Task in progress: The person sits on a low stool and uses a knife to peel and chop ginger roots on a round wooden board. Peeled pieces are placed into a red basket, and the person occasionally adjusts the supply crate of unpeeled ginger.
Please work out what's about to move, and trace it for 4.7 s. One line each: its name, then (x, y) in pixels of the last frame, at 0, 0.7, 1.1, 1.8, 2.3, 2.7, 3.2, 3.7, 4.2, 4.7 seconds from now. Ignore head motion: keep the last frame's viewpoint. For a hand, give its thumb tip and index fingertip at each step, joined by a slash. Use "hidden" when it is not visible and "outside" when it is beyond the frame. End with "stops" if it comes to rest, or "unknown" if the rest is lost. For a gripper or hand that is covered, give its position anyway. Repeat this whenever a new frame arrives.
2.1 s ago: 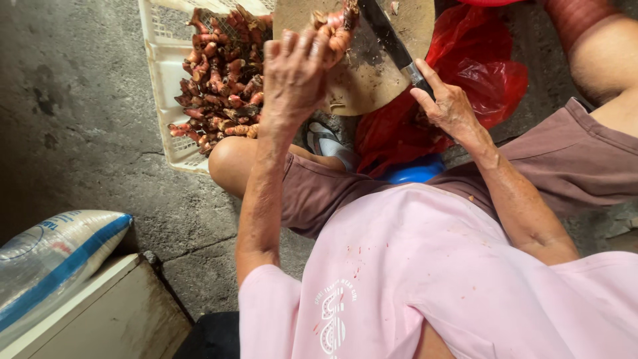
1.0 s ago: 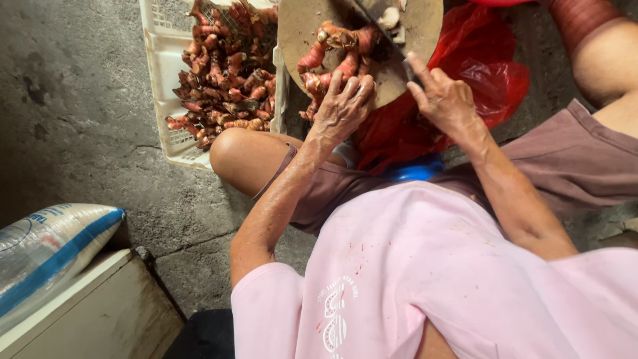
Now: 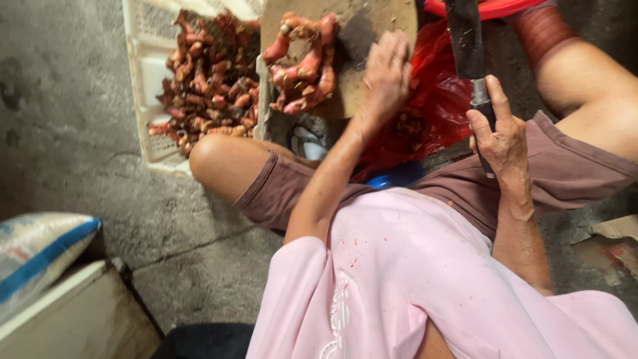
large black-handled knife: (473, 72) (394, 67) (391, 48) (388, 55) (396, 44) (391, 48) (386, 49) (389, 48) (387, 49) (374, 52)
large branched ginger root: (301, 62) (308, 55) (322, 58) (337, 82) stops
left hand: (414, 59)/(405, 25) (319, 101)/(296, 55) (330, 95)/(323, 68) (338, 100)/(330, 91) (345, 93)/(340, 87) (337, 96)/(330, 88) stops
right hand: (472, 112)/(490, 75) (412, 110)/(420, 79) (401, 85)/(410, 50) (402, 93)/(408, 58) (401, 80)/(410, 48) (403, 84)/(408, 50) (400, 87)/(405, 53) (401, 87)/(408, 53) (400, 91)/(408, 56) (396, 89)/(400, 54)

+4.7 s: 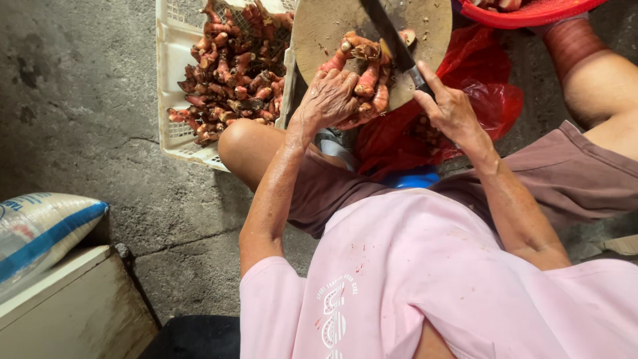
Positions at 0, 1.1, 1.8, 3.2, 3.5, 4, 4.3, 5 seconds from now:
large black-handled knife: (401, 53) (486, 51) (404, 55) (446, 67) (425, 56) (419, 74) (430, 51) (426, 43)
large branched ginger root: (361, 77) (361, 75) (357, 71) (344, 49) stops
elongated ginger piece: hidden hidden hidden (388, 34) (375, 42) (364, 39) (383, 30) (408, 18)
left hand: (361, 93)/(353, 86) (358, 96)/(349, 87) (343, 81)/(333, 79) (375, 41)/(370, 24) (367, 36)/(359, 25) (354, 33)/(342, 8) (375, 31)/(367, 3) (405, 35)/(404, 16)
right hand: (419, 91)/(426, 56) (485, 70)/(491, 54) (421, 95)/(426, 59) (451, 110)/(464, 76) (434, 100)/(445, 67) (433, 124)/(443, 93) (436, 89)/(447, 54) (434, 93)/(447, 56)

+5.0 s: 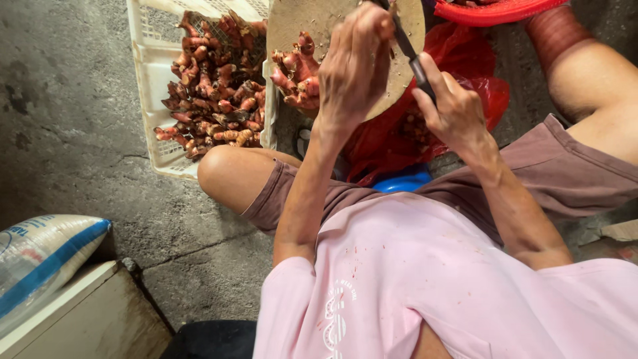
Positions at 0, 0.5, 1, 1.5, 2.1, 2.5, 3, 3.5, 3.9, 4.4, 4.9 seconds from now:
large black-handled knife: (405, 44) (385, 40) (443, 45) (417, 67) (399, 55) (388, 61) (371, 51) (392, 59) (433, 64) (494, 78) (406, 45)
elongated ginger piece: (381, 24) (332, 33) (332, 33) (332, 33) (348, 37) (356, 58) (364, 63) (348, 72) (353, 27) (425, 68) (357, 56)
left hand: (380, 40)/(376, 24) (352, 58)/(349, 44) (393, 62)/(402, 28) (311, 24)/outside (336, 51)/(328, 37) (349, 69)/(340, 58) (363, 65)/(362, 52) (336, 93)/(330, 79) (348, 28)/(343, 16) (408, 82)/(406, 65) (353, 65)/(340, 61)
right hand: (417, 93)/(427, 56) (414, 91)/(416, 59) (453, 99)/(469, 60) (434, 121)/(443, 89) (408, 96)/(419, 60) (402, 103)/(408, 68) (403, 103)/(400, 71) (405, 93)/(411, 59) (440, 102)/(450, 64) (489, 116)/(513, 78) (411, 86)/(425, 51)

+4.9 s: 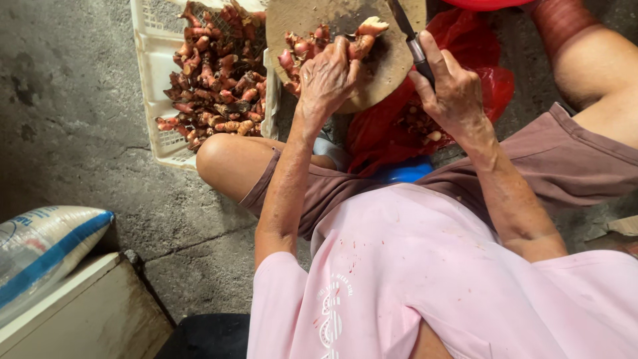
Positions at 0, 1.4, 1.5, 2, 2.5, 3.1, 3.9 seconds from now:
large black-handled knife: (409, 33) (407, 31) (406, 30) (398, 34) (396, 38) (482, 2) (409, 37)
left hand: (355, 55)/(341, 51) (360, 54)/(352, 46) (359, 53)/(349, 50) (359, 53)/(353, 42) (351, 54)/(356, 36) (358, 51)/(347, 36) (367, 54)/(362, 39)
right hand: (413, 76)/(427, 38) (421, 65)/(427, 28) (419, 64)/(419, 35) (413, 74)/(418, 35) (416, 76)/(419, 40) (472, 28)/outside (424, 71)/(430, 33)

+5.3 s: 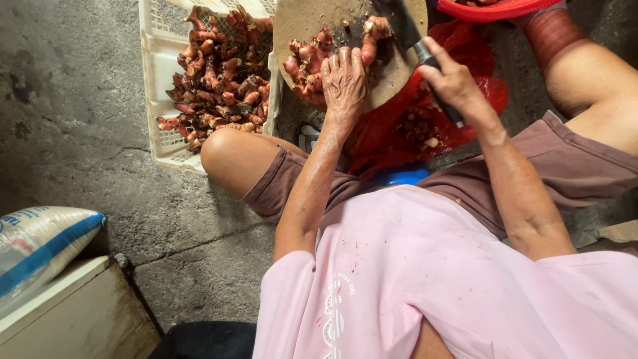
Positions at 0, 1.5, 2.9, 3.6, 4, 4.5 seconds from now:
large black-handled knife: (413, 42) (412, 33) (401, 34) (415, 33) (416, 40) (394, 33)
left hand: (357, 63)/(356, 45) (362, 65)/(363, 50) (364, 65)/(365, 57) (366, 66)/(363, 65) (366, 63)/(364, 60) (364, 59)/(363, 50)

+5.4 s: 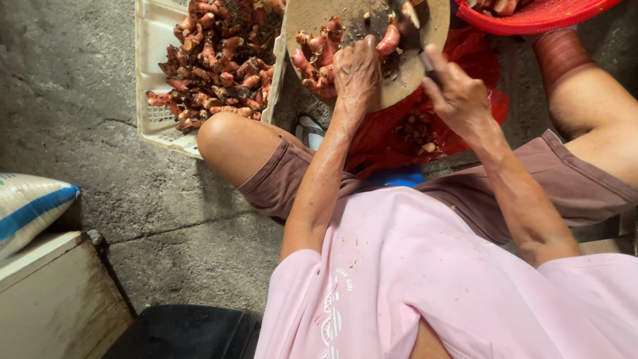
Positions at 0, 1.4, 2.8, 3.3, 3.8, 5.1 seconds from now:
large black-handled knife: (419, 48) (421, 44) (385, 44) (411, 49) (381, 51) (451, 78)
elongated ginger piece: (387, 42) (387, 45) (379, 44) (381, 45) (374, 55) hidden
left hand: (370, 51)/(369, 46) (376, 47)/(374, 46) (369, 44)/(364, 42) (369, 38)/(367, 34) (367, 44)/(362, 52) (411, 3)/outside
right hand: (424, 78)/(432, 45) (425, 86)/(438, 52) (403, 92)/(406, 60) (416, 89)/(428, 53) (398, 100)/(403, 66) (456, 125)/(475, 95)

